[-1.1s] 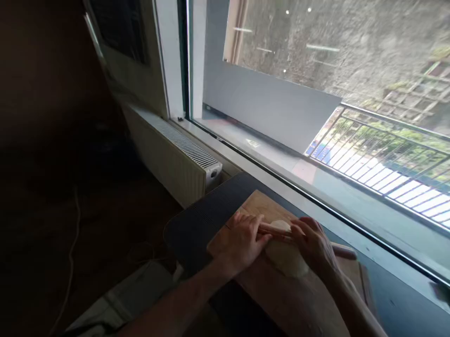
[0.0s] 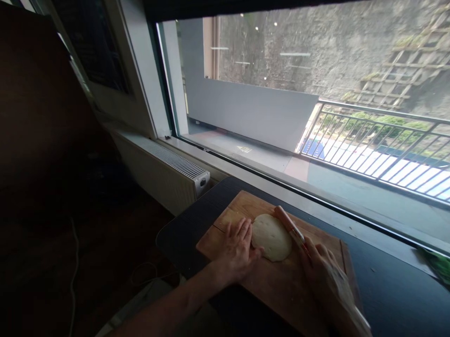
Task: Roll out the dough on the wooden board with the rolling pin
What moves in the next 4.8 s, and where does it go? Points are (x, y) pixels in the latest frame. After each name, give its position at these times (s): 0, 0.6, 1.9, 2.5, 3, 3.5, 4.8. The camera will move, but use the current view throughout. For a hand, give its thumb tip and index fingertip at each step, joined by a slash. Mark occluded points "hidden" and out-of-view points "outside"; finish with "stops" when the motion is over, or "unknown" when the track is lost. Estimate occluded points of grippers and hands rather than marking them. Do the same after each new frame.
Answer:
wooden rolling pin with red label: (308, 250) (310, 252) (296, 223) (308, 246) (298, 247) (313, 252) (298, 245)
left hand: (260, 247)/(255, 225) (268, 232)/(262, 213) (269, 233)/(262, 214) (268, 233)/(262, 214) (275, 232)/(269, 216) unknown
right hand: (306, 251)/(304, 239) (315, 256)/(308, 241) (297, 228)/(289, 222) (303, 248)/(301, 242) (303, 252)/(301, 247) (313, 255)/(312, 252) (301, 249)/(295, 239)

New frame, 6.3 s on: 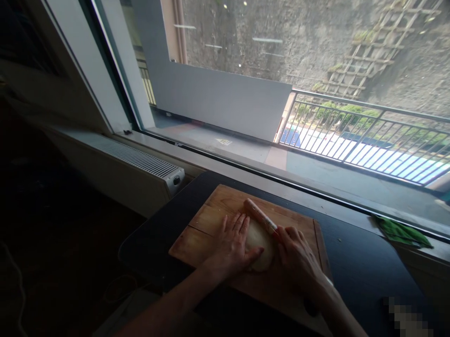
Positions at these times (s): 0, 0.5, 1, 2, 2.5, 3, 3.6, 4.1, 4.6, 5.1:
wooden rolling pin with red label: (279, 237) (282, 244) (304, 246) (272, 235) (281, 235) (282, 233) (287, 235) (282, 236) (265, 240) (273, 233)
round piece of dough: (255, 245) (254, 246) (249, 239) (249, 240) (246, 244) (247, 246) (246, 246) (243, 253) (242, 250) (242, 255)
left hand: (262, 249)/(250, 219) (262, 264)/(259, 224) (261, 253)/(249, 220) (261, 253)/(248, 219) (258, 241)/(252, 221) (255, 231)/(259, 228) (242, 269)/(257, 228) (253, 264)/(247, 228) (251, 263)/(242, 226) (242, 281)/(248, 237)
right hand: (284, 242)/(277, 233) (285, 250)/(279, 239) (301, 253)/(299, 236) (279, 240)/(271, 231) (283, 239)/(277, 233) (286, 242)/(281, 230) (291, 240)/(286, 228) (279, 246)/(275, 240) (271, 245)/(267, 240) (277, 241)/(271, 237)

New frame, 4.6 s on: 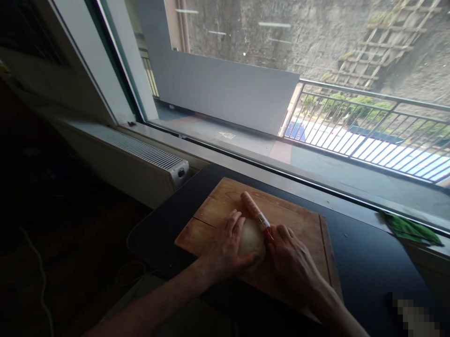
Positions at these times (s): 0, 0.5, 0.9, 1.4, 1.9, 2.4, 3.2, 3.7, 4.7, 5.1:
wooden rolling pin with red label: (270, 234) (278, 227) (290, 214) (288, 222) (289, 258) (304, 254) (282, 248) (279, 264) (285, 277) (274, 274)
round piece of dough: (247, 242) (246, 247) (257, 238) (258, 258) (255, 257) (257, 253) (256, 259) stops
left hand: (255, 256)/(246, 219) (247, 273)/(253, 231) (268, 255)/(258, 221) (265, 280)/(257, 240) (258, 285)/(253, 238) (260, 283)/(264, 234) (251, 233)/(252, 214) (264, 214)/(261, 206) (298, 223)/(292, 213) (287, 226)/(285, 214)
right hand: (276, 239)/(271, 234) (282, 235)/(275, 231) (284, 215)/(284, 210) (279, 219)/(277, 215) (292, 260)/(286, 246) (301, 258)/(298, 255) (275, 250)/(270, 245) (293, 297)/(284, 261) (300, 325)/(290, 279) (283, 324)/(270, 288)

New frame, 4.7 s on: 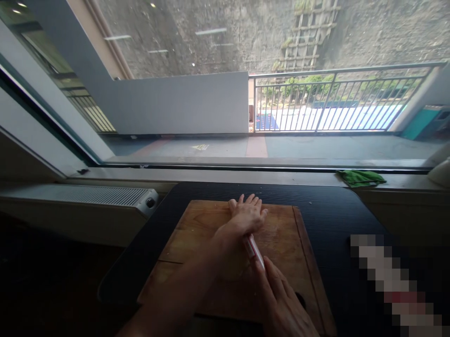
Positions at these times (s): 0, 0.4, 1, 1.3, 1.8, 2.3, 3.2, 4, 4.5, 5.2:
wooden rolling pin with red label: (258, 262) (246, 264) (251, 260) (264, 252) (273, 250) (241, 261) (259, 251) (244, 255) (254, 253) (264, 253)
round piece of dough: (235, 259) (235, 259) (235, 259) (235, 259) (232, 253) (223, 249) stops
left hand: (264, 209)/(260, 202) (254, 216)/(253, 206) (264, 214)/(264, 204) (257, 209)/(260, 203) (241, 241)/(236, 225) (209, 214)/(211, 206) (259, 199)/(252, 192) (239, 207)/(235, 199) (252, 201)/(248, 195) (242, 197)/(245, 196)
right hand: (274, 299)/(255, 263) (258, 305)/(239, 279) (261, 305)/(242, 275) (285, 294)/(269, 254) (290, 280)/(278, 249) (267, 292)/(249, 261) (280, 285)/(269, 249) (263, 291)/(247, 257) (272, 295)/(258, 259) (278, 278)/(274, 256)

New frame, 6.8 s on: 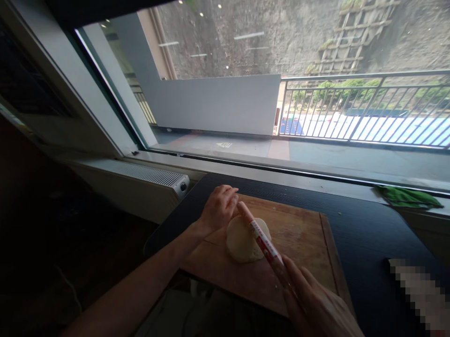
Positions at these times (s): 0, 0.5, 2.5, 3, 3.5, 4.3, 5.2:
wooden rolling pin with red label: (268, 248) (275, 250) (268, 255) (270, 252) (276, 250) (299, 246) (282, 250)
left hand: (239, 202)/(242, 195) (262, 211)/(260, 202) (257, 210)/(252, 200) (261, 207)/(257, 199) (275, 202)/(270, 195) (256, 216)/(254, 207) (227, 204)/(228, 205)

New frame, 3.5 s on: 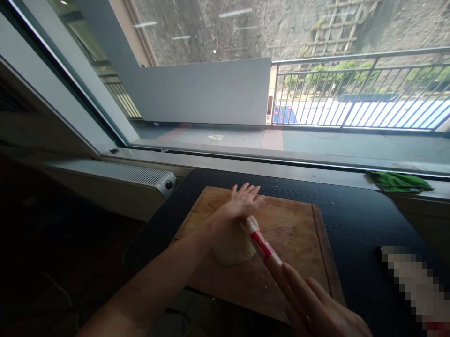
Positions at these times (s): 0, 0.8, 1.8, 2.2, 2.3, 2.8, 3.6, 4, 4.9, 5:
wooden rolling pin with red label: (265, 249) (290, 242) (270, 251) (255, 254) (252, 255) (257, 248) (263, 245) (265, 243) (262, 249) (255, 256)
left hand: (265, 197)/(260, 188) (243, 214)/(242, 203) (211, 203)/(213, 203) (255, 186)/(255, 186) (249, 186)/(252, 187) (256, 181)/(252, 175) (250, 204)/(252, 197) (254, 198)/(251, 191) (254, 194)/(251, 188) (240, 202)/(239, 193)
right hand: (299, 304)/(284, 263) (317, 284)/(307, 252) (300, 302)/(287, 262) (283, 307)/(268, 264) (280, 309)/(263, 266) (284, 291)/(266, 254) (288, 280)/(271, 248) (293, 282)/(274, 248) (297, 294)/(280, 256) (289, 299)/(271, 260)

